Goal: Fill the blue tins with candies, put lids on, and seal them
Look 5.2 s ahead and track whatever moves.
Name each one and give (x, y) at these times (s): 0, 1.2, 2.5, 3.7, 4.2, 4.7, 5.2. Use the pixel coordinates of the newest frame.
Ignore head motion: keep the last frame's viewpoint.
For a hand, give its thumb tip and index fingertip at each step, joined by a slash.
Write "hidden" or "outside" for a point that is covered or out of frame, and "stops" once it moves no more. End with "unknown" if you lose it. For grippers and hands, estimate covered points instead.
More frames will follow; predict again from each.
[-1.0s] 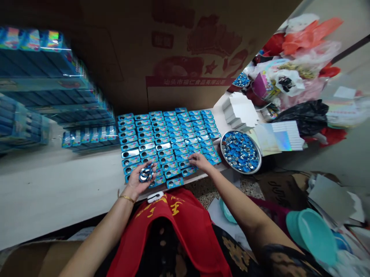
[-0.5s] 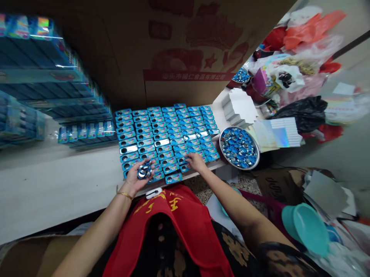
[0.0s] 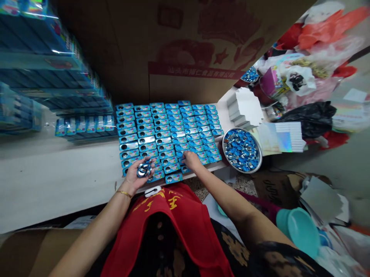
handful of blue and silver round lids: (144, 168) (155, 175) (151, 171) (145, 171) stops
left hand: (146, 161)/(149, 158) (160, 167)/(164, 165) (151, 163)/(155, 161) (145, 165)/(148, 162) (142, 167)/(146, 163) (146, 167)/(149, 164) (145, 167)/(148, 161)
right hand: (182, 161)/(182, 158) (178, 164)/(177, 163) (167, 163)/(164, 161) (164, 170)/(163, 169) (168, 170)/(170, 160) (163, 161)/(163, 160) (165, 163)/(167, 155)

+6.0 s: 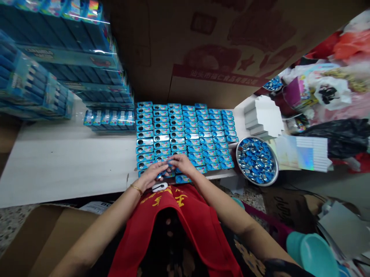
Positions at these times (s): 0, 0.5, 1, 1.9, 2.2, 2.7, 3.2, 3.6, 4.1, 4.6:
handful of blue and silver round lids: (164, 172) (155, 169) (160, 170) (151, 160) (155, 159) (153, 160) (152, 158) (153, 155) (149, 157) (153, 156)
left hand: (167, 166)/(169, 163) (158, 162)/(159, 158) (161, 160)/(162, 162) (151, 154)/(155, 151) (156, 152)/(158, 149) (154, 156)/(155, 149) (150, 149)/(154, 146) (153, 150)/(156, 147) (149, 151)/(151, 148) (157, 148)/(158, 146)
right hand: (170, 162)/(168, 161) (175, 154)/(177, 147) (163, 162)/(161, 161) (166, 151)/(165, 145) (159, 161)/(155, 155) (174, 140)/(175, 136) (160, 149)/(158, 146) (171, 137)/(168, 137) (173, 135)/(174, 132) (176, 133)/(173, 132)

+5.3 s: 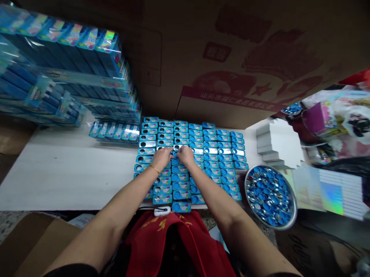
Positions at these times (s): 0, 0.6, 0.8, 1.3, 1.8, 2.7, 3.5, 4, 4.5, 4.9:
single round metal lid: (174, 154) (174, 153) (172, 152) (172, 152) (176, 153) (173, 152) (236, 189) (369, 203) hidden hidden
left hand: (174, 157)/(175, 150) (174, 157)/(176, 153) (172, 156)/(175, 154) (172, 154)/(172, 154) (174, 156)/(174, 153) (173, 155)/(174, 153) (174, 155)/(174, 152) (182, 154)/(179, 154) (207, 178)/(213, 186) (188, 189)/(192, 192)
right hand: (180, 153)/(178, 152) (176, 154)/(175, 153) (175, 154)/(174, 155) (175, 154)/(174, 154) (180, 153)/(180, 153) (172, 154)/(175, 149) (240, 191)/(235, 185) outside (205, 193)/(203, 189) (194, 199)/(188, 194)

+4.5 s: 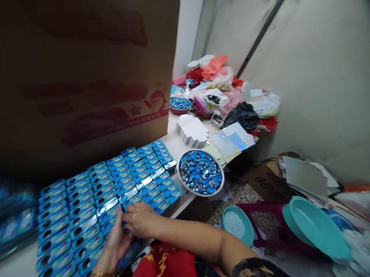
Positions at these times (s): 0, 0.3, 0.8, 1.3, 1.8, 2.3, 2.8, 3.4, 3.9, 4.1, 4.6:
handful of blue and silver round lids: hidden (112, 252) outside outside (63, 266) (55, 259) (68, 242) (58, 239) (56, 239) hidden hidden
left hand: (126, 207)/(135, 210) (109, 236)/(116, 236) (63, 275)/(65, 264) (45, 272)/(52, 266) (70, 252)/(70, 247) (60, 246)/(60, 245) (72, 231)/(73, 227) (48, 235)/(55, 228) (40, 240)/(51, 231) (48, 231)/(55, 224) (40, 237)/(46, 229)
right hand: (124, 226)/(125, 222) (115, 243)/(108, 243) (102, 205)/(101, 204) (104, 201)/(104, 193) (62, 259)/(61, 255) (102, 195)/(103, 188) (76, 227)/(76, 227) (101, 187)/(105, 177) (61, 237)/(69, 226) (61, 238)/(66, 226) (92, 190)/(92, 190)

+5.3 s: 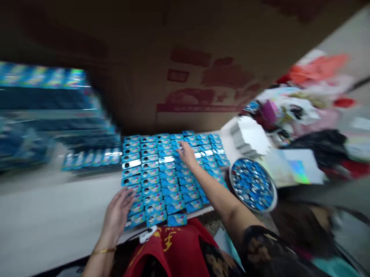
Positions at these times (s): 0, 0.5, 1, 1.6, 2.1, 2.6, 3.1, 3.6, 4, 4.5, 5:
handful of blue and silver round lids: hidden hidden hidden (150, 198) (143, 200) (124, 214) (108, 230) (101, 235) (103, 243) (114, 258) (117, 258)
left hand: (128, 193)/(128, 189) (145, 190)/(145, 185) (152, 193)/(153, 189) (153, 186)/(161, 185) (139, 190)/(142, 190) (120, 205)/(126, 203) (102, 221)/(109, 217) (95, 227)/(103, 222) (97, 234)/(105, 230) (108, 249)/(116, 242) (111, 248)/(119, 242)
right hand: (183, 150)/(183, 143) (237, 182)/(248, 180) (260, 184)/(261, 184) (150, 207)/(146, 201) (150, 196)/(141, 191) (161, 206)/(160, 199) (166, 219)/(166, 216) (171, 225)/(167, 223) (168, 246)/(160, 238) (169, 244)/(162, 243) (182, 238)/(177, 239)

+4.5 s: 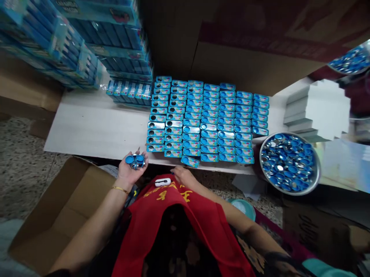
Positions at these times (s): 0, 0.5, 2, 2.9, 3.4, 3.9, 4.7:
handful of blue and silver round lids: (135, 161) (137, 161) (147, 162) (137, 156) (136, 155) (138, 152) (147, 144)
left hand: (132, 154)/(138, 152) (134, 154)/(140, 153) (147, 150)/(149, 153) (136, 146)/(141, 147) (135, 145)/(139, 146) (138, 141)/(144, 142) (149, 134)/(152, 135)
right hand: (176, 173)/(171, 171) (188, 173)/(183, 173) (144, 151)/(143, 150) (163, 143)/(163, 137) (170, 136)/(170, 134) (168, 140)/(170, 131) (171, 126)/(172, 125)

